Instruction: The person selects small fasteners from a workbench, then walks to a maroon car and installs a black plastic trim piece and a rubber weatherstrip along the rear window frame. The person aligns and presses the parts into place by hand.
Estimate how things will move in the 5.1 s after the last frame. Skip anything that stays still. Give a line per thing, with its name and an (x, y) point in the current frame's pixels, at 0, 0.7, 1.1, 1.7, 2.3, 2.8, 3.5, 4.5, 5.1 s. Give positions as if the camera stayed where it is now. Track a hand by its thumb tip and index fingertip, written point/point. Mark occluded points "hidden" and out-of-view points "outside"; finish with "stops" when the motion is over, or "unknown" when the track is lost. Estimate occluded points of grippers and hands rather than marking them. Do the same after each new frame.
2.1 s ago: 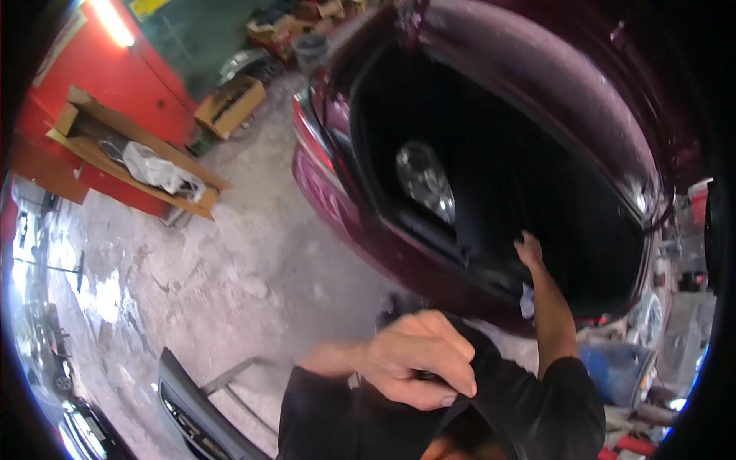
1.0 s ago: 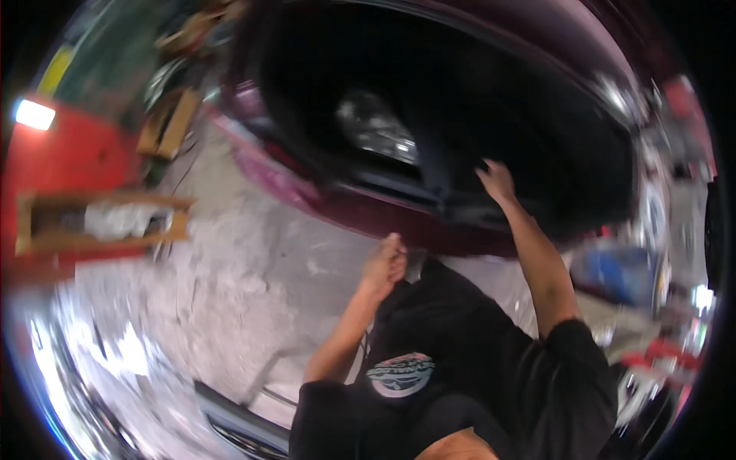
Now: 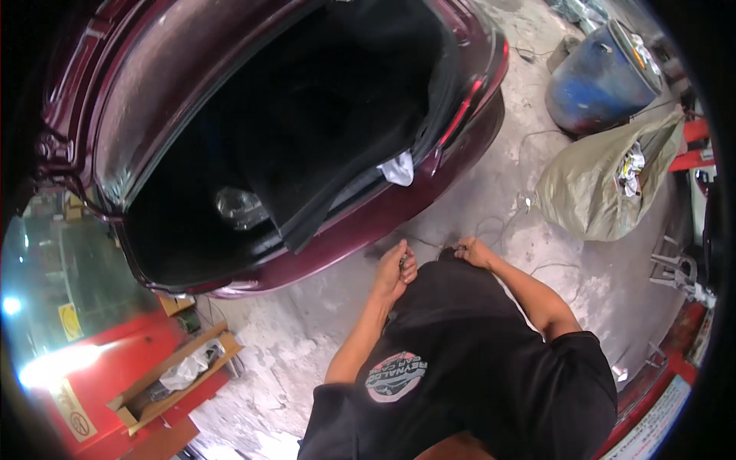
dark grey door trim panel: hidden hidden (407, 30) (407, 30) (407, 30) (400, 29) (395, 22) (399, 7) (399, 7)
left hand: (400, 240)/(407, 254) (480, 169)/(477, 187) (559, 105)/(556, 120) (528, 35)/(535, 46) outside outside outside outside outside
right hand: (454, 252)/(452, 244) (501, 228)/(499, 225) (558, 203)/(556, 205) (549, 106)/(547, 108) (519, 36)/(516, 38) (435, 25)/(429, 26) (428, 26)/(421, 26) outside outside

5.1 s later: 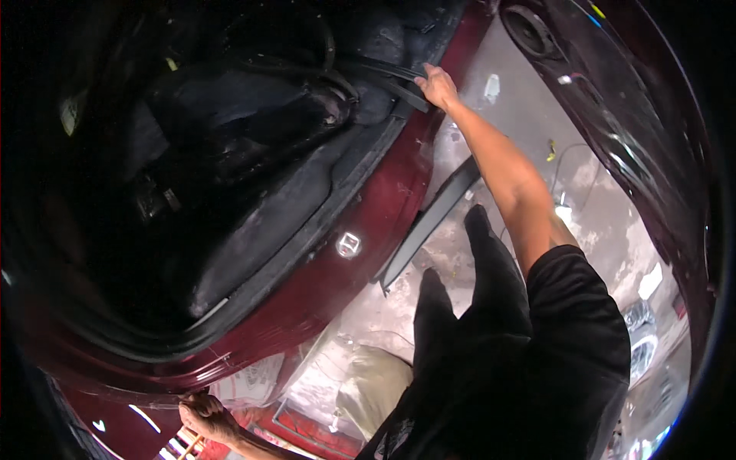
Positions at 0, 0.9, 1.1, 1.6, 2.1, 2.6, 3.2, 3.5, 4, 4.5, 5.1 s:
long black window weatherstrip: (379, 67) (413, 81) (426, 50) (448, 75) (410, 56) (507, 142) (536, 268) (517, 311) (538, 300) (588, 267) (630, 214)
left hand: (180, 407)/(201, 415) (179, 402)/(201, 414) (182, 407)/(203, 418) (184, 411)/(204, 422) (186, 407)/(207, 421) (177, 391)/(191, 389) (467, 323)/(470, 314) (499, 322)/(504, 305) (528, 293)/(519, 299) (578, 260)/(569, 268) (624, 195)/(610, 205)
right hand: (417, 79)/(422, 69) (476, 117)/(476, 108) (475, 80)/(476, 74) (402, 74)/(394, 54) (408, 68)/(405, 52) (535, 204)/(538, 205) (534, 323)/(545, 304) (522, 348)/(531, 329) (551, 339)/(549, 319) (594, 330)/(600, 306) (628, 284)/(641, 266)

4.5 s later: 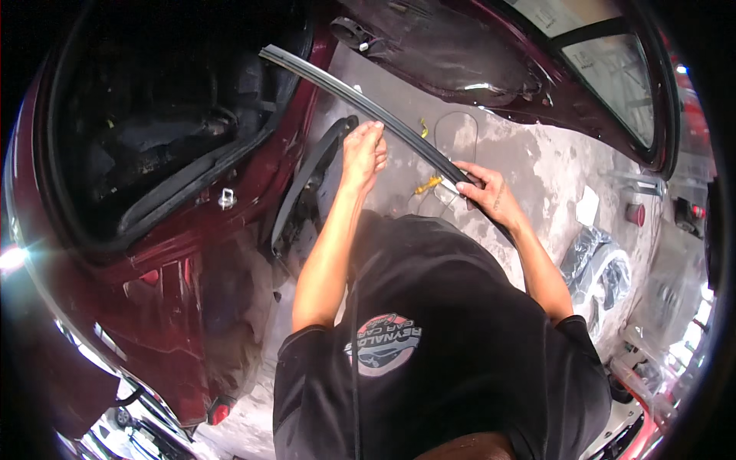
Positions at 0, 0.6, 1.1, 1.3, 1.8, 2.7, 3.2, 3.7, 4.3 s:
long black window weatherstrip: (400, 129) (416, 78) (424, 27) (435, 23) (393, 35) (425, 40) (434, 16) (457, 11) (455, 16)
left hand: (381, 125)/(379, 136) (394, 67)/(390, 80) (405, 17)/(407, 27) (414, 11)/(417, 19) (411, 68)/(404, 73) (389, 26)/(383, 37) outside/(394, 12) outside outside
right hand: (461, 187)/(456, 168) (466, 131)/(472, 114) (471, 79)/(479, 63) (478, 74)/(485, 62) (428, 65)/(442, 47) (527, 100)/(516, 89) (549, 119)/(544, 106) (553, 105)/(544, 98) (558, 112)/(553, 101)

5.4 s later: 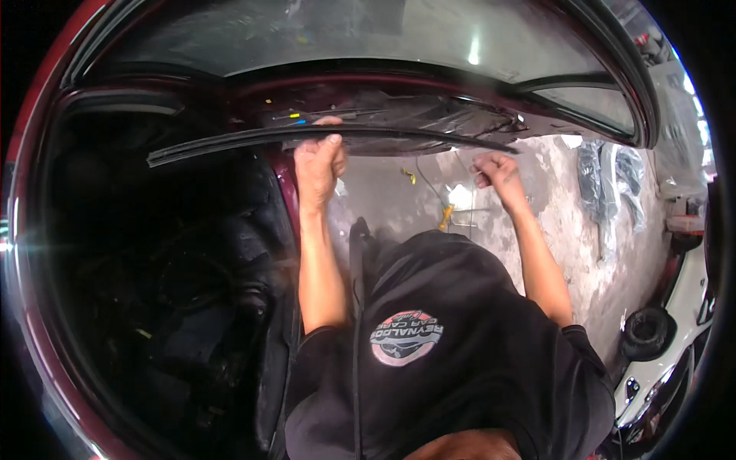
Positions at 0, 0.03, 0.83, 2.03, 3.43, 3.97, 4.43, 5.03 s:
long black window weatherstrip: (339, 131) (333, 131) (411, 133) (398, 82) (329, 212) (337, 238) (276, 206) (274, 256)
left hand: (337, 136)/(340, 121) (344, 138)/(346, 124) (316, 140)/(317, 143) (280, 83)/(277, 100) (333, 209)/(341, 219) (316, 259)/(322, 258) (262, 357)/(258, 360) (273, 393)/(268, 394)
right hand: (485, 156)/(481, 149) (475, 161)/(472, 152) (527, 129)/(512, 117) (521, 118)/(512, 115) (454, 204)/(447, 187) (447, 216)/(440, 213) (326, 216)/(325, 209) (266, 222)/(260, 218)

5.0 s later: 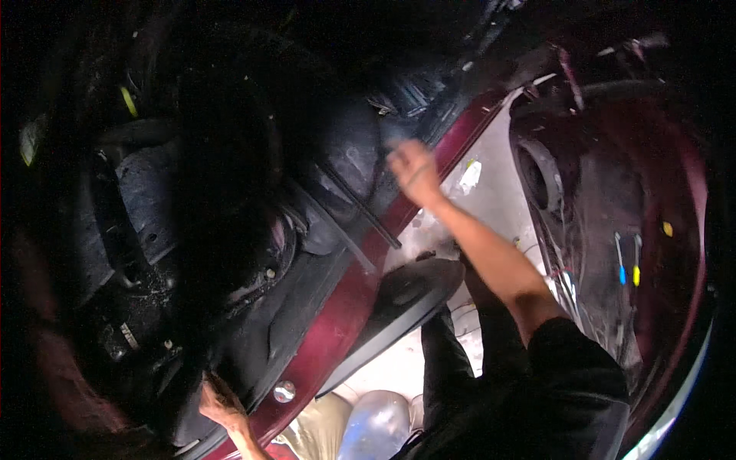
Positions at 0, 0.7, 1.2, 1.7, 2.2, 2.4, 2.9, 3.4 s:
left hand: (212, 374)/(205, 367) (219, 375)/(200, 364) (213, 369)/(200, 359) (212, 374)/(202, 365) (225, 378)/(209, 370) (231, 393)/(208, 384) (223, 360)/(211, 355) (219, 348)/(211, 346)
right hand: (397, 160)/(397, 144) (420, 73)/(425, 62) (428, 89)/(438, 76) (432, 85)/(435, 76) (382, 72)/(383, 63) (384, 71)/(387, 64) (421, 73)/(425, 69) (481, 166)/(477, 171)

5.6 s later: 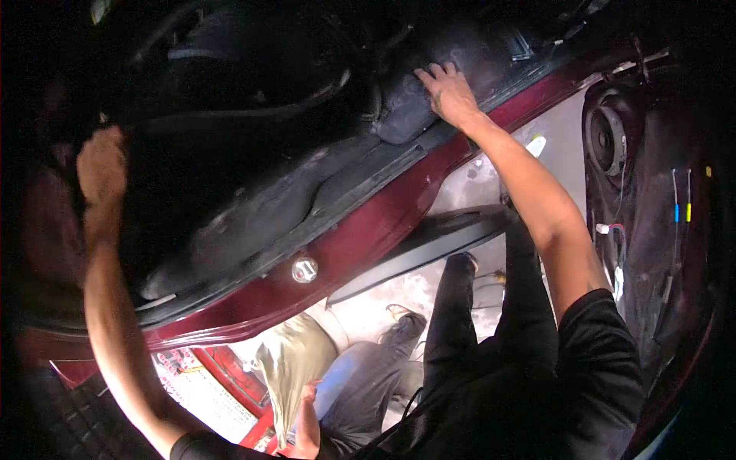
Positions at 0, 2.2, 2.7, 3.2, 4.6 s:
black door panel with speaker grille: (230, 69) (257, 65) (242, 80) (224, 112) outside
left hand: (123, 139)/(120, 142) (120, 89)/(114, 84) (152, 150)/(147, 138) (119, 195)/(112, 179) (167, 314)/(167, 313)
right hand: (437, 91)/(422, 71) (342, 45)/(347, 33) (348, 112)/(344, 99) (372, 150)/(371, 121) (514, 44)/(485, 38)

